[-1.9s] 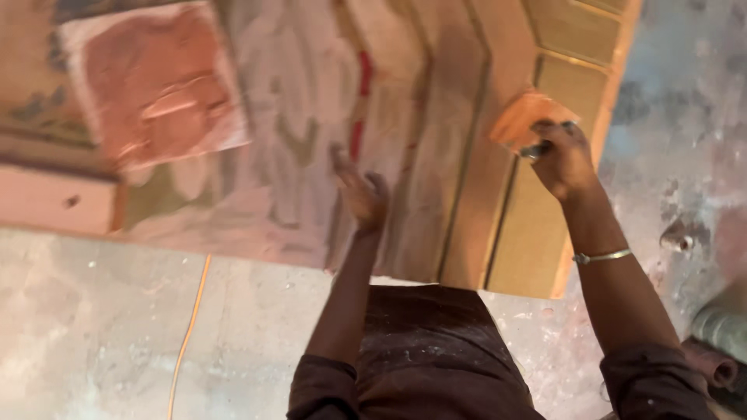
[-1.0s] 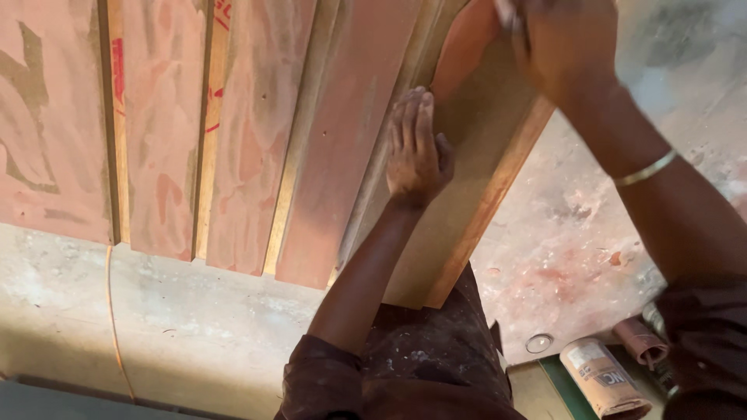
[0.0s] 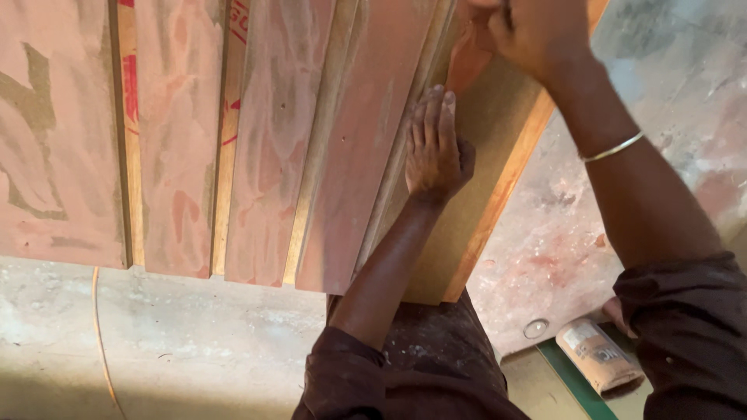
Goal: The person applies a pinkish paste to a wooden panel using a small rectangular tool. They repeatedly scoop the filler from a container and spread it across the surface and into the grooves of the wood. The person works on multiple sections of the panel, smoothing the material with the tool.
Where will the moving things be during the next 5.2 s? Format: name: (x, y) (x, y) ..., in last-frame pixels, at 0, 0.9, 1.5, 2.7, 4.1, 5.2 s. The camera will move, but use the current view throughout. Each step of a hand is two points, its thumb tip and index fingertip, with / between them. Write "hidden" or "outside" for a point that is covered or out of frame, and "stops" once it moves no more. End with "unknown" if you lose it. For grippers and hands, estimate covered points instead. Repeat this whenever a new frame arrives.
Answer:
small rectangular putty scraper: (492, 25) (505, 43) (545, 66) (545, 39) (590, 33) (522, 69)

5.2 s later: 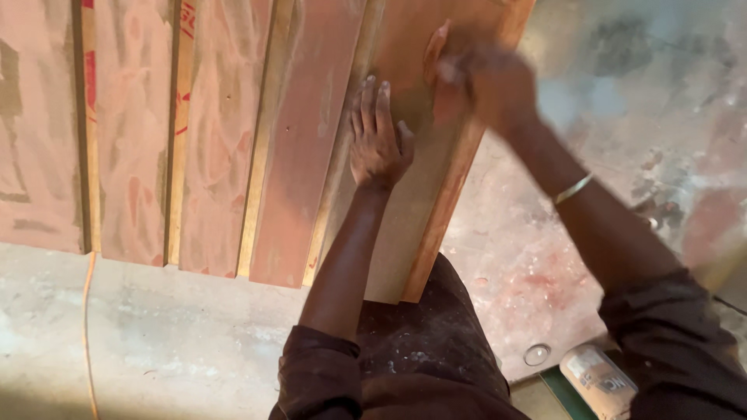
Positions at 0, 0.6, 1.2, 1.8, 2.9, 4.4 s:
small rectangular putty scraper: (453, 72) (447, 171) (422, 142) (420, 229) (404, 236) (415, 250)
left hand: (399, 126)/(383, 85) (380, 171)/(366, 137) (384, 173)/(365, 137) (360, 204)/(349, 175) (350, 236)/(339, 211) (360, 240)/(346, 218)
right hand: (463, 83)/(460, 77) (456, 180)/(439, 164) (418, 146)/(421, 136) (432, 237)/(411, 223) (411, 250)/(393, 240) (418, 265)/(415, 251)

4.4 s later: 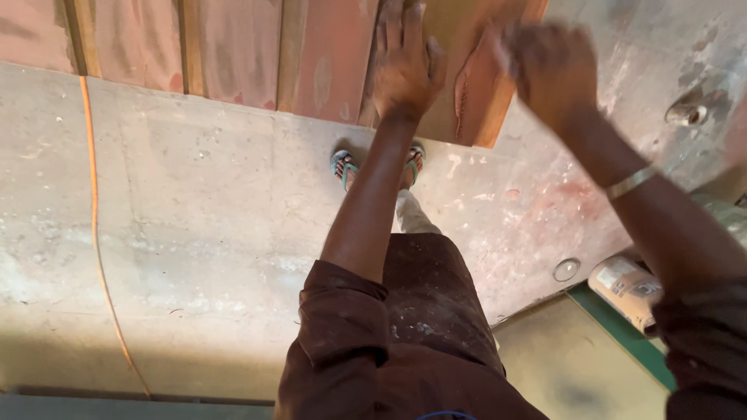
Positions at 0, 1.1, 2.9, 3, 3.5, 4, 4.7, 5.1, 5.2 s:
small rectangular putty scraper: (504, 49) outside hidden outside outside outside outside outside outside
left hand: (432, 43)/(417, 4) (439, 48)/outside outside outside outside outside outside outside outside
right hand: (508, 70)/(503, 51) outside outside outside outside outside outside outside outside

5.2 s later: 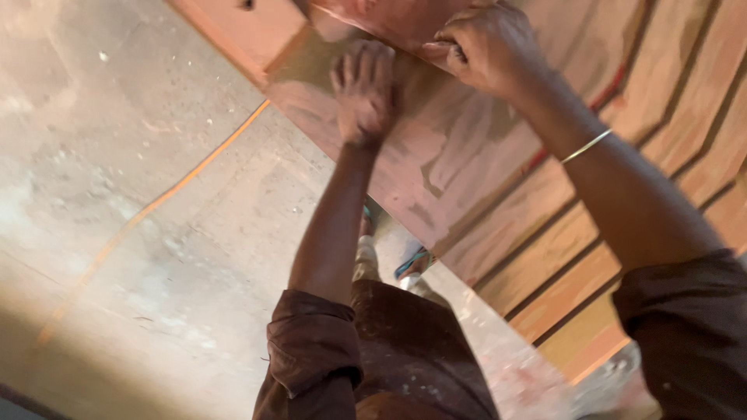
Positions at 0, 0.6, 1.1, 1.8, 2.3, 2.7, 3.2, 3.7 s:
small rectangular putty scraper: (446, 51) (712, 340) (630, 316) (597, 326) (565, 362) (615, 310) (612, 352) (632, 335)
left hand: (392, 82)/(382, 50) (568, 275)/(585, 261) (592, 321)/(610, 306) (574, 340)/(590, 321) (555, 355)/(569, 336) (550, 359)/(565, 342) (547, 368)/(564, 352) (546, 365)/(566, 348)
right hand: (454, 52)/(444, 41) (705, 341)/(705, 328) (633, 325)/(630, 315) (603, 338)/(604, 328) (573, 369)/(570, 357) (612, 321)/(614, 315) (611, 360)/(605, 347) (631, 347)/(640, 339)

